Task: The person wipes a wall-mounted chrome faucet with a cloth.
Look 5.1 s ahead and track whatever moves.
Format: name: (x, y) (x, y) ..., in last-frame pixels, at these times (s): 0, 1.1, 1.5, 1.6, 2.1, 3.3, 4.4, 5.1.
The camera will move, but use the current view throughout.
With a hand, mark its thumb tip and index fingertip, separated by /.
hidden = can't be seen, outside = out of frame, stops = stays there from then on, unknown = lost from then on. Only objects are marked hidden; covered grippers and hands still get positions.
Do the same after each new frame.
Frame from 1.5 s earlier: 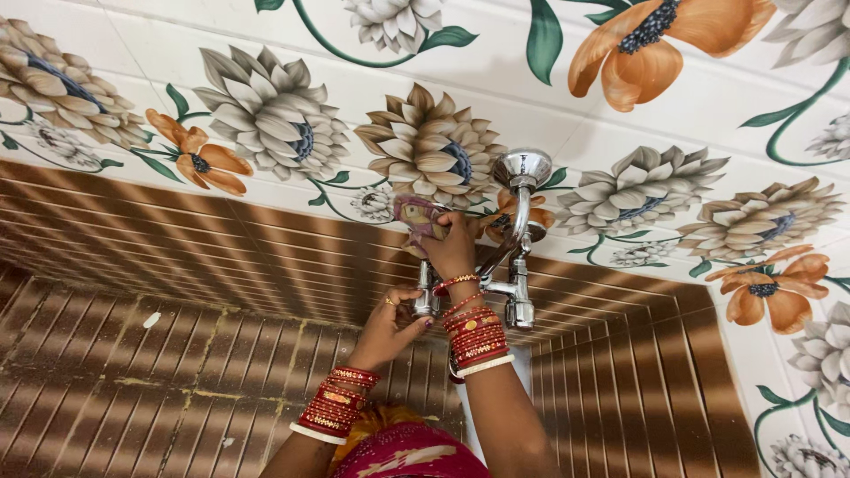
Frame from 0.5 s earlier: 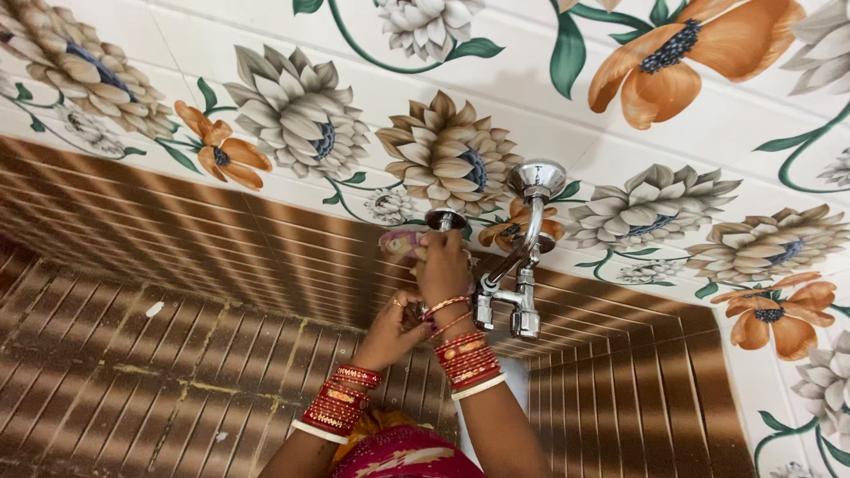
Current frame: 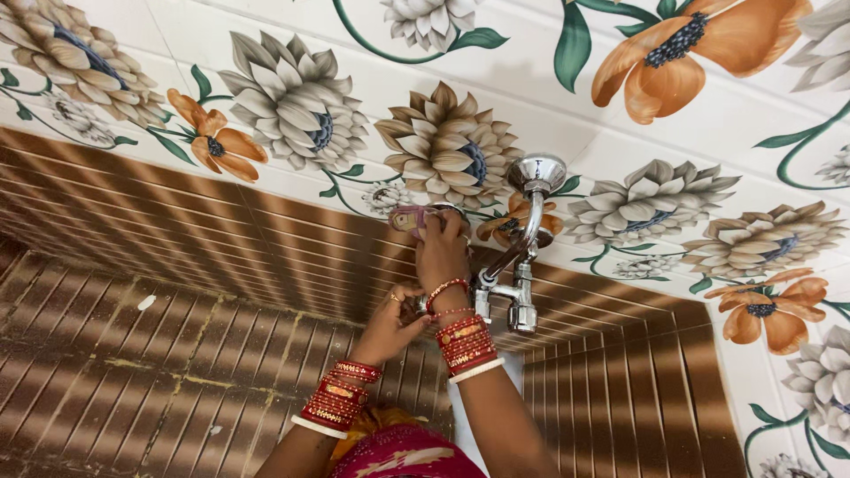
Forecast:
purple patterned cloth: (410, 219) (403, 251) (402, 245) (400, 248) (399, 255) (406, 267) (404, 247) (405, 262)
left hand: (429, 318)/(422, 293) (428, 321)/(420, 298) (427, 322)/(421, 297) (427, 322)/(420, 298) (421, 323)/(414, 297) (417, 329)/(402, 312) (412, 322)/(405, 303) (414, 324)/(411, 307)
right hand: (422, 244)/(430, 220) (423, 262)/(425, 241) (422, 261)/(421, 236) (421, 260)/(418, 240) (403, 256)/(415, 249) (407, 284)/(416, 279) (413, 262)/(421, 250) (414, 266)/(421, 260)

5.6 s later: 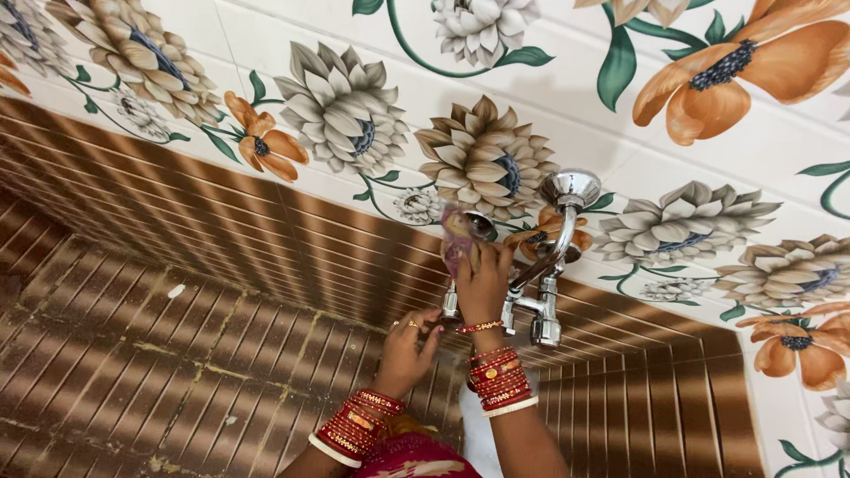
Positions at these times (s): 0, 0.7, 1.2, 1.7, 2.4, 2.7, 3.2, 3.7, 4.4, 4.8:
purple patterned cloth: (458, 239) (436, 262) (424, 276) (424, 286) (471, 276) (464, 273) (421, 286) (433, 265) (444, 341) (414, 307)
left hand: (439, 330)/(437, 310) (413, 324)/(413, 301) (414, 320)/(414, 300) (397, 320)/(397, 300) (405, 326)/(404, 305) (387, 320)/(386, 299) (389, 320)/(389, 303) (402, 326)/(403, 308) (418, 338)/(418, 322) (387, 337)/(386, 317)
right hand: (462, 258)/(475, 243) (439, 294)/(453, 273) (434, 290)/(442, 276) (433, 315)/(442, 293) (421, 274)/(429, 257) (422, 284)/(428, 263) (433, 305)/(439, 291) (441, 284)/(454, 267) (463, 332)/(446, 309) (467, 299)/(454, 288)

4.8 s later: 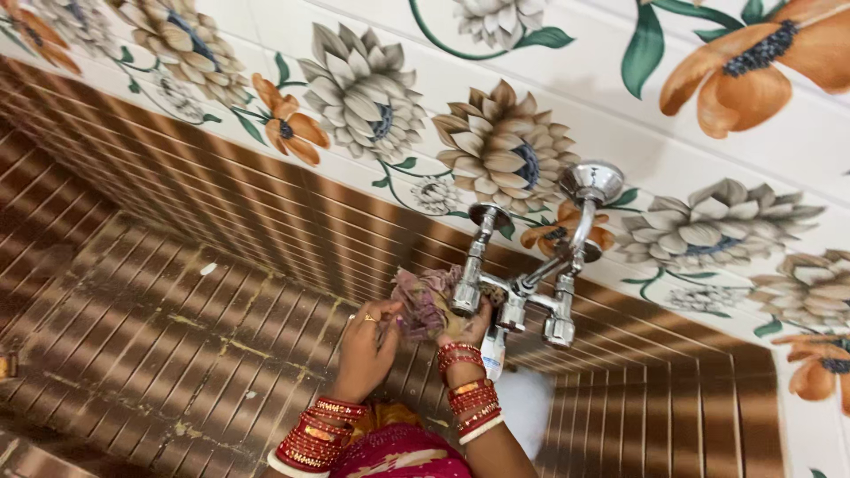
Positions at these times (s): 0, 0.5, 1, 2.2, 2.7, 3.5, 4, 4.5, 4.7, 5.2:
purple patterned cloth: (428, 300) (444, 331) (445, 335) (477, 309) (440, 307) (490, 303) (490, 253) (501, 270) (504, 265) (463, 263)
left hand: (396, 324)/(397, 305) (404, 322)/(405, 305) (395, 321)/(398, 304) (387, 313)/(390, 295) (396, 318)/(398, 302) (384, 318)/(385, 302) (362, 320)/(362, 304) (384, 310)/(386, 298) stops
right hand: (482, 297)/(470, 285) (486, 313)/(470, 306) (486, 324)/(472, 308) (457, 340)/(453, 324) (445, 330)/(447, 321) (455, 337)/(456, 310) (449, 274)/(451, 257) (457, 280)/(454, 269) (455, 283)/(461, 275) (460, 283)/(460, 263)

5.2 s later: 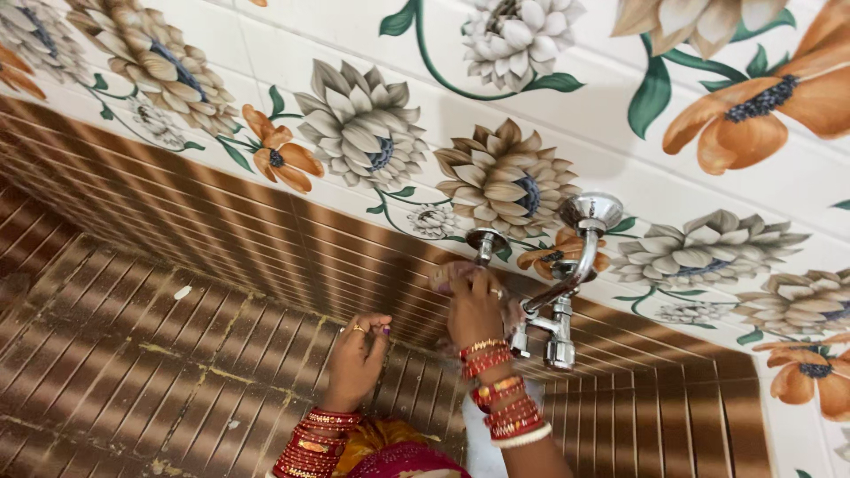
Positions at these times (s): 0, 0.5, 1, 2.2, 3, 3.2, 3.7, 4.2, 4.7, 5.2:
purple patterned cloth: (458, 281) (449, 298) (473, 241) (474, 236) (446, 280) (456, 326) (483, 275) (491, 302) (449, 268) (444, 309)
left hand: (383, 331)/(386, 318) (379, 337)/(382, 322) (388, 338)/(391, 324) (382, 344)/(386, 329) (382, 352)/(386, 338) (375, 352)/(379, 337) (371, 348)/(375, 333) (365, 351)/(367, 336) (376, 349)/(380, 335) (368, 352)/(371, 338)
right hand: (457, 302)/(455, 282) (456, 310)/(455, 293) (471, 264)/(471, 242) (484, 243)/(488, 240) (441, 285)/(452, 287) (436, 308)/(443, 304) (429, 286)/(435, 280) (446, 336)/(454, 325) (447, 269)/(461, 267) (433, 327)/(446, 307)

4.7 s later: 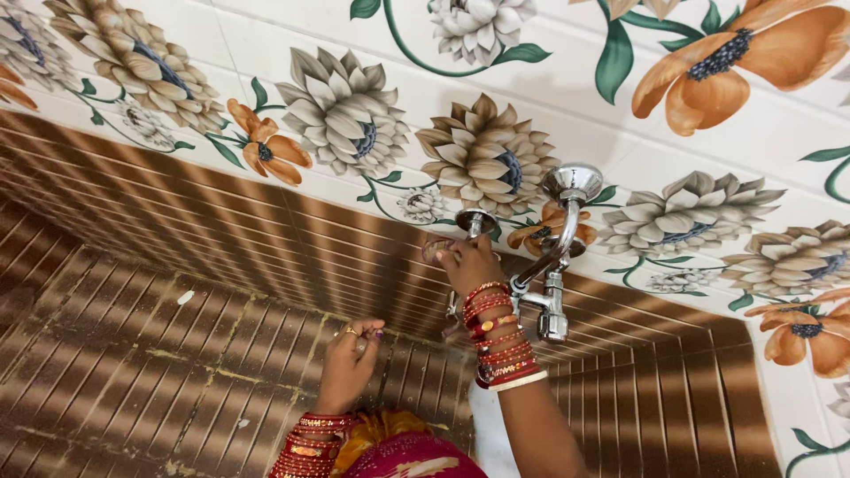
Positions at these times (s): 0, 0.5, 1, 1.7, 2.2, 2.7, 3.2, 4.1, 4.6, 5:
purple patterned cloth: (442, 254) (440, 294) (465, 302) (429, 337) (481, 288) (468, 269) (450, 323) (449, 327) (508, 385) (529, 322)
left hand: (375, 337)/(379, 323) (368, 340)/(371, 326) (361, 350)/(364, 336) (386, 350)/(390, 335) (422, 344)/(421, 314) (467, 320)/(479, 279) (457, 300)/(463, 280) (453, 300)/(457, 282) (472, 381)/(475, 323) (486, 326)/(487, 291)
right hand: (441, 255)/(455, 252) (430, 312)/(441, 291) (445, 340)/(439, 318) (438, 334)/(455, 330) (486, 300)/(507, 284) (477, 328)/(489, 283) (475, 314)/(481, 306) (474, 304)/(477, 299) (510, 408)/(527, 361) (522, 328)/(533, 283)

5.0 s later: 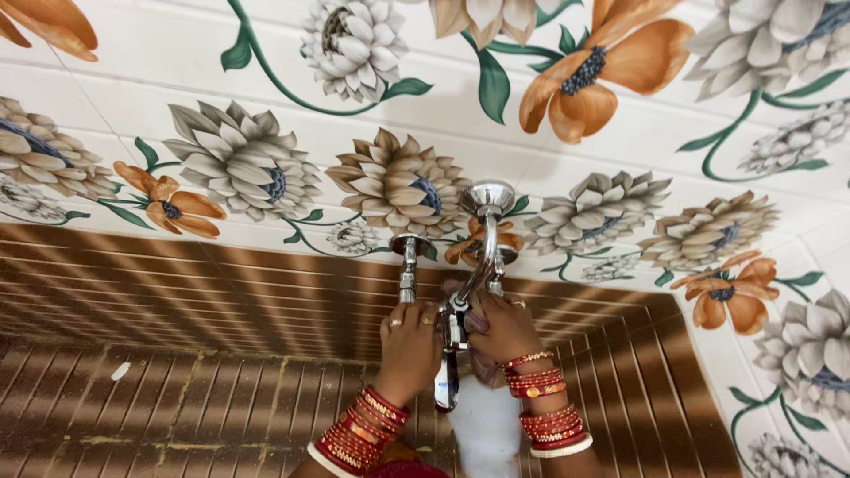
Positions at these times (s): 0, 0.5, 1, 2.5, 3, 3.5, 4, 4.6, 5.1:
purple patterned cloth: (478, 325) (480, 349) (481, 345) (475, 345) (473, 358) (473, 354) (439, 355) (430, 352) (471, 328)
left hand: (437, 337)/(433, 303) (434, 341)/(431, 302) (435, 339)/(432, 303) (431, 341)/(427, 303) (423, 338)/(420, 301) (425, 342)/(412, 310) (418, 349)/(404, 315) stops
right hand: (472, 332)/(477, 287) (467, 322)/(477, 305) (475, 329)/(479, 301) (469, 322)/(474, 292) (465, 315)/(474, 300) (465, 366)/(484, 315) (424, 299)/(428, 285) (422, 307)/(427, 298) (424, 312)/(432, 295)

